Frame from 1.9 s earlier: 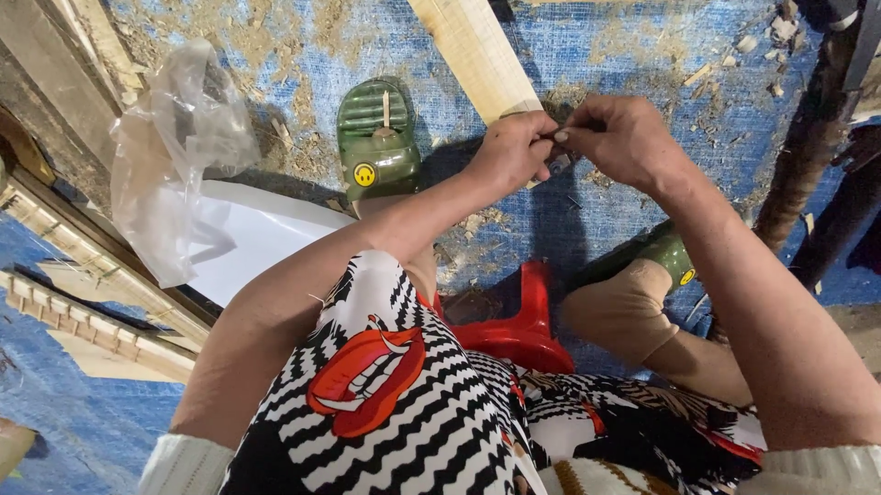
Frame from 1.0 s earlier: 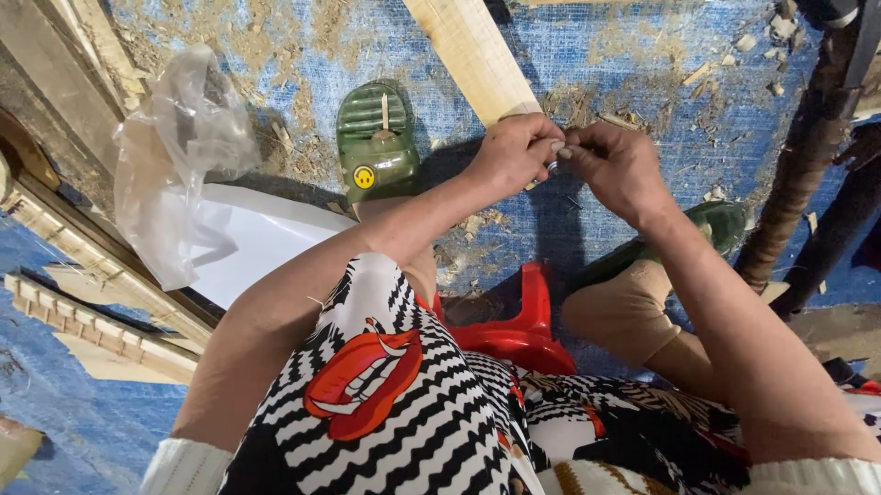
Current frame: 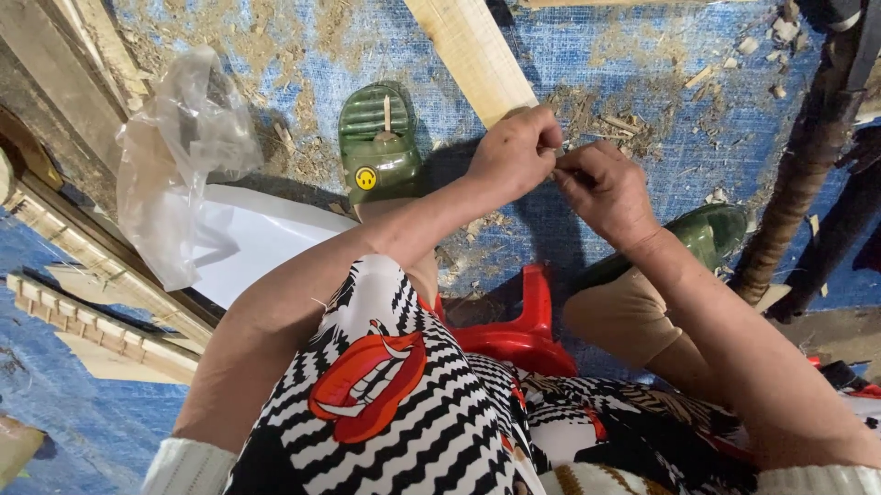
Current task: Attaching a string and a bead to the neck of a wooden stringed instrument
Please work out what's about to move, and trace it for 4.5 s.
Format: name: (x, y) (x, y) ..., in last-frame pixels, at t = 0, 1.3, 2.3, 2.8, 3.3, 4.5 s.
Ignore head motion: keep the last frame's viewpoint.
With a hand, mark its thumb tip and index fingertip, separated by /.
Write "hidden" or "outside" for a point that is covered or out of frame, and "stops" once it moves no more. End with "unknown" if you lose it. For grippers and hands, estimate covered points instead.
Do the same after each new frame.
left hand: (550, 151)/(558, 142) (563, 149)/(567, 153) (565, 149)/(581, 149) (562, 149)/(568, 151) (559, 144)/(570, 149) (564, 149)/(563, 156)
right hand: (554, 170)/(558, 163) (555, 145)/(553, 144) (549, 150)/(552, 149) (559, 146)/(568, 149) (565, 158)/(573, 145) (557, 150)/(555, 148)

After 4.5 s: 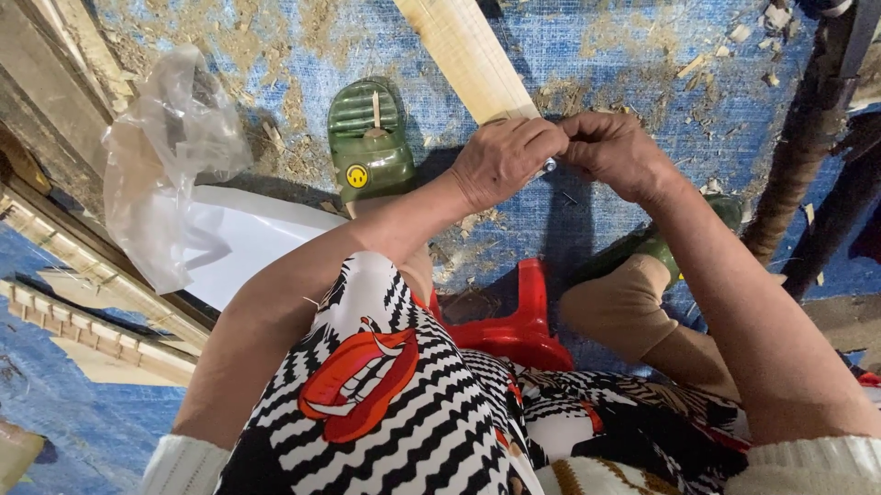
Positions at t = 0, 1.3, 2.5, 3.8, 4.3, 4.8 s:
wooden stringed instrument with pale neck and tan body: (458, 48) (458, 48) outside outside outside outside
left hand: (556, 141)/(555, 148) (530, 150)/(525, 158) (423, 132)/(427, 105) outside outside (407, 156)/(413, 127)
right hand: (549, 142)/(548, 140) (586, 158)/(575, 152) (417, 75)/outside (414, 66)/outside (417, 70)/outside (415, 72)/outside

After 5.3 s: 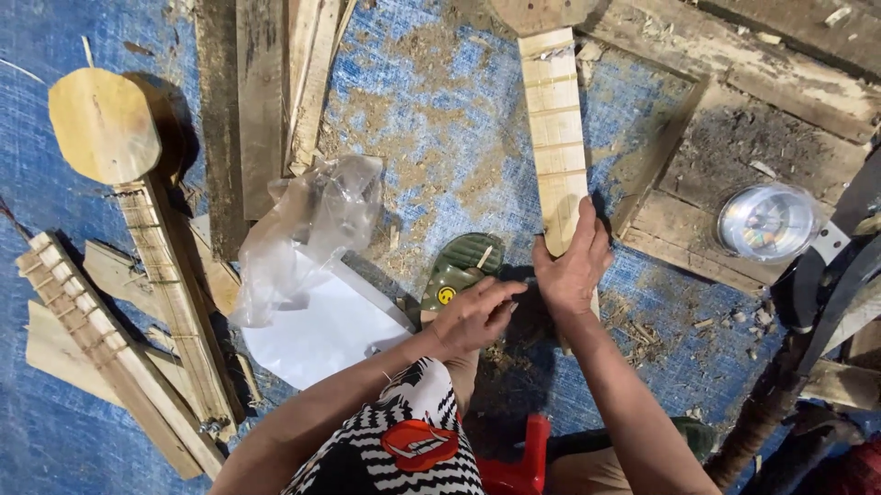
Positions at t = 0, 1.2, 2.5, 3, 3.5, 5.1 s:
wooden stringed instrument with pale neck and tan body: (552, 99) (554, 89) (483, 116) (472, 121) (465, 116) (486, 189)
left hand: (509, 300)/(516, 287) (504, 228)/(501, 202) (486, 185)/(485, 173) (475, 174)/(484, 166) (479, 169)/(464, 156) unknown
right hand: (540, 241)/(588, 202) (543, 258)/(586, 222) (510, 275)/(541, 238) (515, 264)/(534, 228) (512, 249)/(525, 211) outside

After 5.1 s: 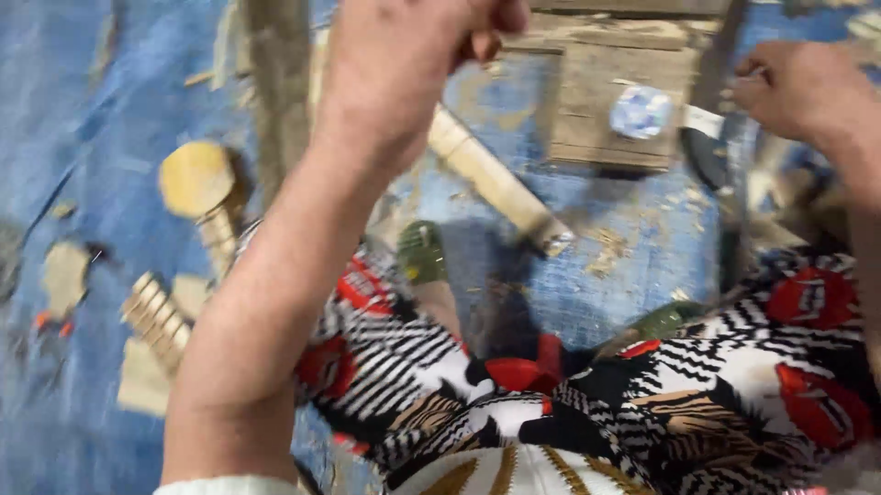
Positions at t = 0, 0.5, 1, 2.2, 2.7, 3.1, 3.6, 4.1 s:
clear spool of fishing line with blue label: (640, 113) (640, 113) (638, 108) outside outside outside outside outside
left hand: outside/(547, 4) (544, 157)/(564, 109) (586, 110)/(598, 60) outside outside outside outside outside
right hand: (737, 84)/(746, 75) (758, 142)/(765, 142) (630, 128)/(634, 127) outside outside outside outside outside

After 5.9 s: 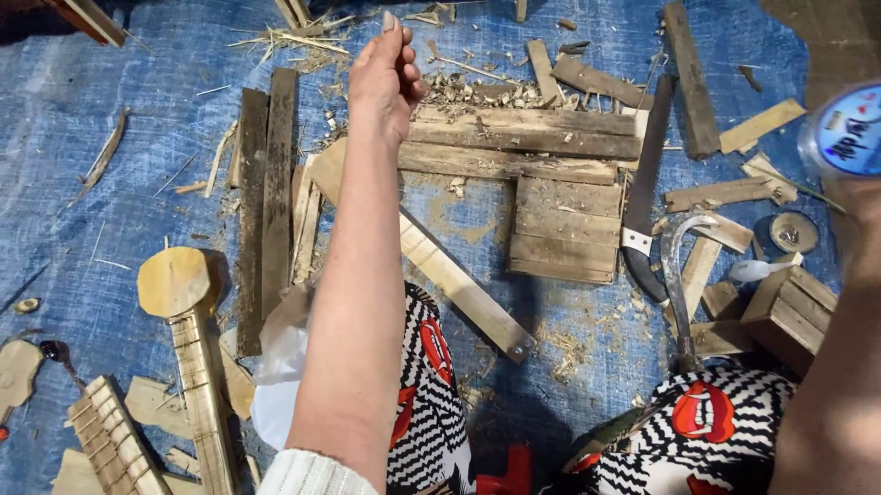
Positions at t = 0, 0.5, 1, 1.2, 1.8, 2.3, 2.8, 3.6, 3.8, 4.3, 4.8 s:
clear spool of fishing line with blue label: hidden hidden (737, 200) (668, 210) (573, 238) stops
thin clear nylon string: hidden hidden hidden hidden hidden hidden (578, 127) (580, 128) (585, 147) (604, 122) (660, 153)
left hand: (396, 19)/(406, 34) (347, 45)/(360, 65) (254, 73)/(262, 77) (257, 62)/(270, 67) (366, 34)/(384, 25) (518, 90)/(534, 78) (512, 84)/(529, 75) (537, 93)/(551, 85) (559, 110)/(572, 106) (554, 95)/(542, 92) (606, 133)/(616, 111)

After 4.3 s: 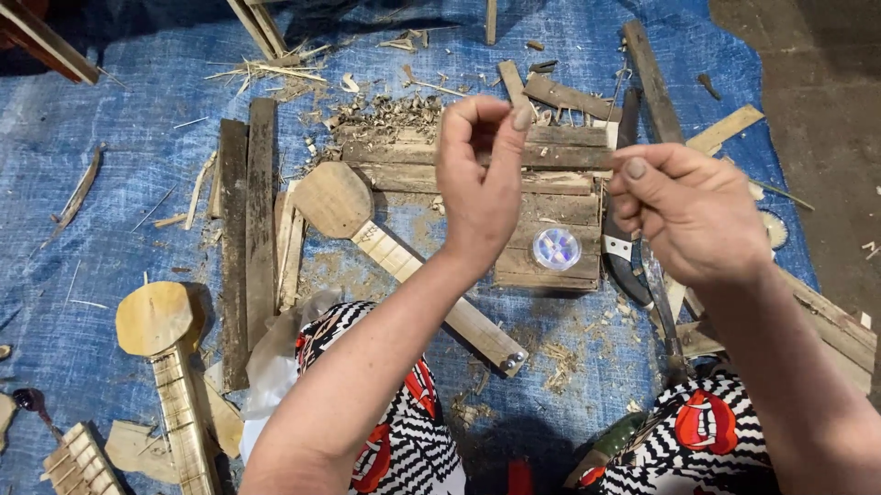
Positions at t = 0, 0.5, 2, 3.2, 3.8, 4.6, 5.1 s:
thin clear nylon string: (571, 138) (626, 164) (609, 164) (627, 156) (625, 135) (624, 208) (616, 184)
left hand: (521, 115)/(510, 112) (573, 148)/(581, 127) (605, 150)/(612, 133) (614, 173)/(623, 146) (593, 145)/(606, 145) (622, 210)/(580, 223) (610, 182)/(612, 190)
right hand: (626, 168)/(613, 162) (654, 166)/(639, 159) (614, 165)/(614, 153) (635, 156)/(636, 148) (624, 180)/(619, 161) (629, 195)/(627, 204) (626, 187)/(626, 182)

